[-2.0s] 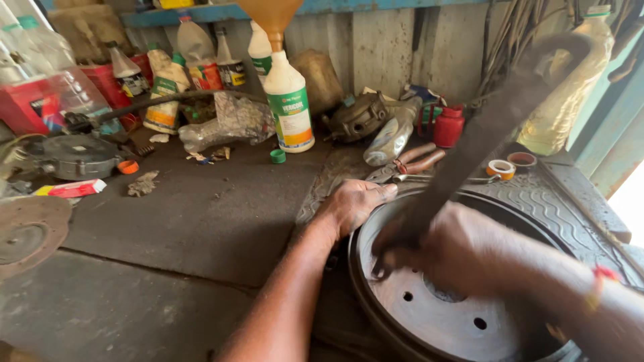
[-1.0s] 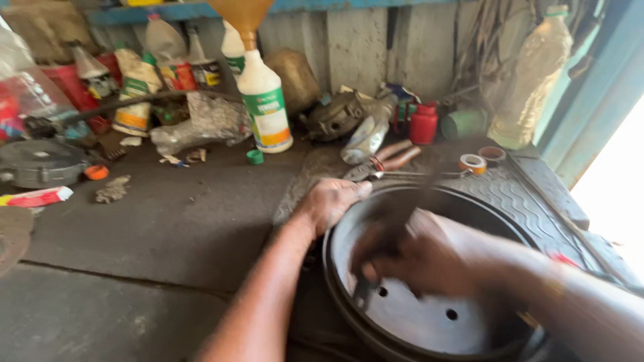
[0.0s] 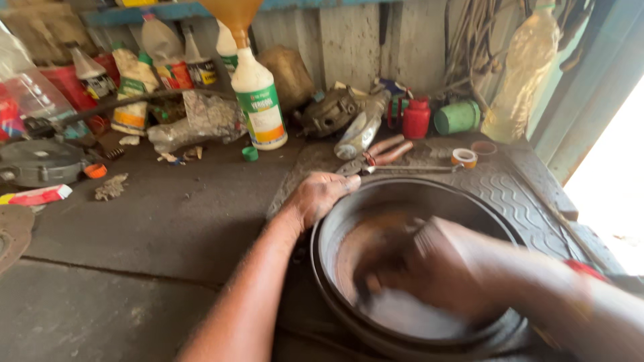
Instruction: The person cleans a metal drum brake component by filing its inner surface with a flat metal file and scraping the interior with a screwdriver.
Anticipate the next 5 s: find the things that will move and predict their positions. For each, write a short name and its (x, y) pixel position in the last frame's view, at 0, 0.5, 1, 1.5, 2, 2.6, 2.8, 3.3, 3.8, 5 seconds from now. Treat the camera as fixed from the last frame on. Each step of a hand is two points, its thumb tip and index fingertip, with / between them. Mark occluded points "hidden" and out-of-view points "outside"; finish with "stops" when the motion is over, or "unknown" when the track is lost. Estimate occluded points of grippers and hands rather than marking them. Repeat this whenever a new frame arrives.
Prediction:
round metal brake drum: (419, 265) (414, 270) (414, 265) (404, 263) (410, 265) (421, 258) (425, 259) (434, 259) stops
long flat serrated metal blade (file): (428, 206) (453, 167) (540, 198) (542, 201) (515, 194) (551, 166) (523, 174) (443, 104) (417, 117) (392, 148)
left hand: (355, 182)/(355, 199) (352, 183)/(356, 199) (350, 197)/(332, 210) (346, 206)/(336, 203) (355, 178)/(357, 191) (348, 184)/(354, 178) (355, 174)/(368, 178) (362, 189)/(368, 189) (352, 184)/(363, 187) (355, 184)/(364, 187)
right hand: (373, 283)/(365, 279) (379, 260)/(368, 254) (427, 205)/(423, 191) (417, 212)/(409, 197) (447, 202)/(445, 190) (476, 165)/(469, 155) (439, 193)/(439, 181) (381, 207)/(376, 197) (350, 226)/(350, 221) (357, 223)/(358, 225)

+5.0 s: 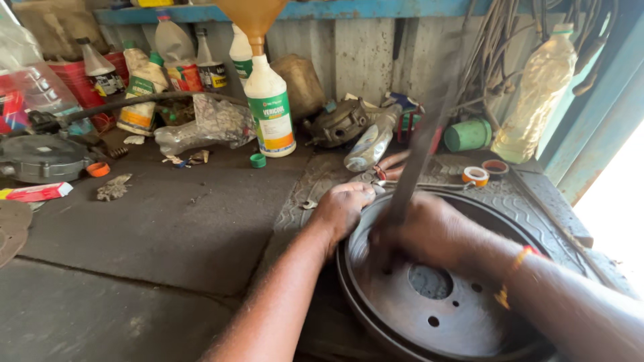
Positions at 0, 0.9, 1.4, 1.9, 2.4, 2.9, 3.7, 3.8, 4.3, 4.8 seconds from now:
round metal brake drum: (448, 277) (440, 278) (430, 279) (432, 275) (426, 275) (425, 273) (425, 276) (427, 273) (425, 274) (445, 274)
long flat serrated metal blade (file): (418, 161) (420, 168) (415, 169) (451, 141) (454, 145) (453, 150) (442, 161) (426, 175) (426, 179) (538, 164)
left hand: (371, 193)/(379, 197) (368, 194)/(375, 200) (366, 196)/(373, 197) (371, 194)/(378, 197) (381, 202)/(383, 202) stops
right hand: (377, 235)/(377, 236) (385, 250)/(382, 243) (383, 250)/(380, 249) (397, 234)/(394, 227) (406, 232)/(402, 227) (407, 241)/(401, 239) (405, 260)/(398, 253) (407, 265)/(398, 260) (406, 267)/(397, 261) (419, 203)/(407, 184)

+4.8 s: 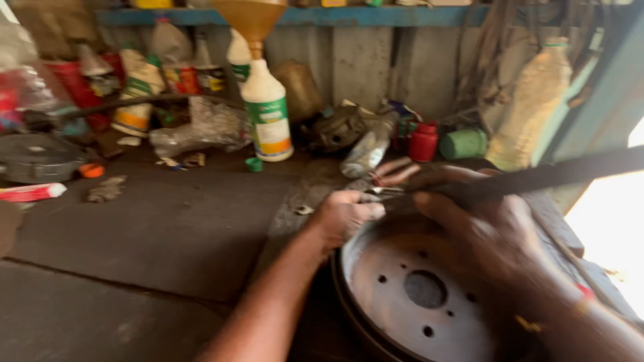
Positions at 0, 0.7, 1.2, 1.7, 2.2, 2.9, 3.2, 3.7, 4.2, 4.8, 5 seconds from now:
long flat serrated metal blade (file): (533, 179) (523, 172) (470, 169) (489, 185) (475, 165) (445, 177) (438, 171) (472, 163) (522, 151) (510, 167) (571, 185)
right hand: (415, 213)/(404, 193) (423, 256)/(414, 248) (405, 282)/(401, 272) (411, 255)/(410, 243) (402, 257)/(397, 243) (385, 282)/(382, 269) (392, 274)/(398, 271) (395, 265)/(391, 254) (419, 256)/(411, 244) (417, 248)/(407, 238) (438, 207)/(427, 200)

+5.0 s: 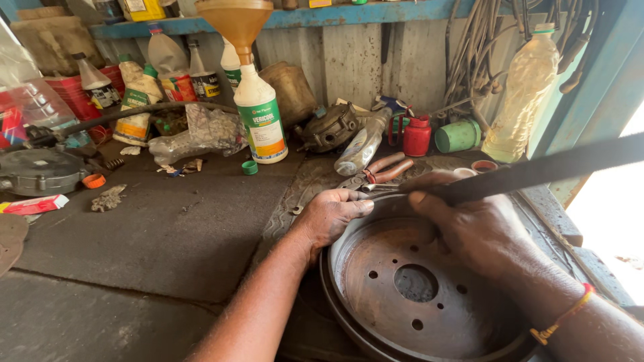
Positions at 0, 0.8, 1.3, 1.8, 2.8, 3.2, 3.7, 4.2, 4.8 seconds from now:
long flat serrated metal blade (file): (538, 171) (523, 275) (468, 255) (473, 255) (497, 218) (512, 241) (531, 271) (432, 327) (547, 267)
right hand: (413, 202)/(404, 196) (426, 193)/(410, 177) (425, 192)/(410, 149) (433, 196)/(416, 156) (463, 272)/(426, 225) (441, 323)/(412, 313) (405, 322)/(399, 309) (431, 326)/(433, 329) (395, 303)/(407, 301)

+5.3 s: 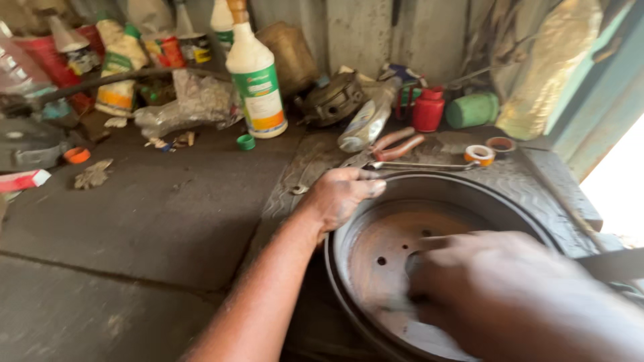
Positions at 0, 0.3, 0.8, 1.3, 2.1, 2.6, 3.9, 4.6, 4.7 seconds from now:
long flat serrated metal blade (file): (574, 271) (566, 266) (557, 256) (583, 260) (569, 259) (542, 250) (561, 255) (543, 255) (550, 258)
right hand: (420, 310)/(429, 300) (419, 320)/(424, 309) (421, 294)/(434, 294) (415, 306)/(424, 293) (418, 305)/(425, 290) (405, 290)/(422, 281) (413, 285)/(413, 269) (398, 288)/(404, 277) (403, 284)/(414, 277)

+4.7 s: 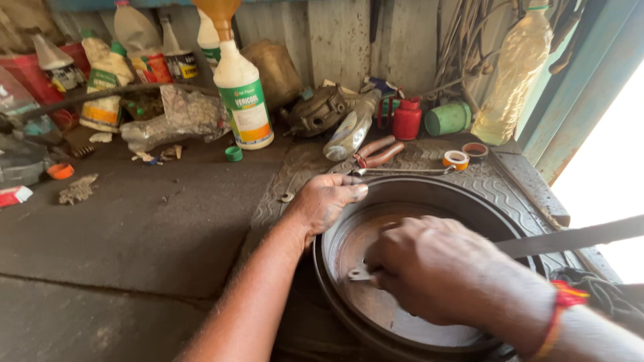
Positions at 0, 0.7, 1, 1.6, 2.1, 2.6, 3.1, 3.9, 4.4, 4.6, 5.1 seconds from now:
round metal brake drum: (428, 269) (426, 268) (424, 267) (421, 272) (428, 265) (413, 269) (406, 271) (426, 269) stops
long flat serrated metal blade (file): (513, 248) (542, 241) (559, 247) (552, 248) (568, 253) (558, 261) (551, 244) (540, 261) (542, 247) (521, 239) (517, 248)
right hand: (385, 280)/(395, 273) (415, 290)/(428, 285) (418, 292)/(414, 279) (411, 286)/(407, 276) (412, 274)/(414, 266) (398, 292)/(403, 286) (405, 265)/(415, 250) (396, 283)/(396, 272) (388, 277)/(389, 272) (393, 276)/(393, 269) (377, 306)/(377, 300)

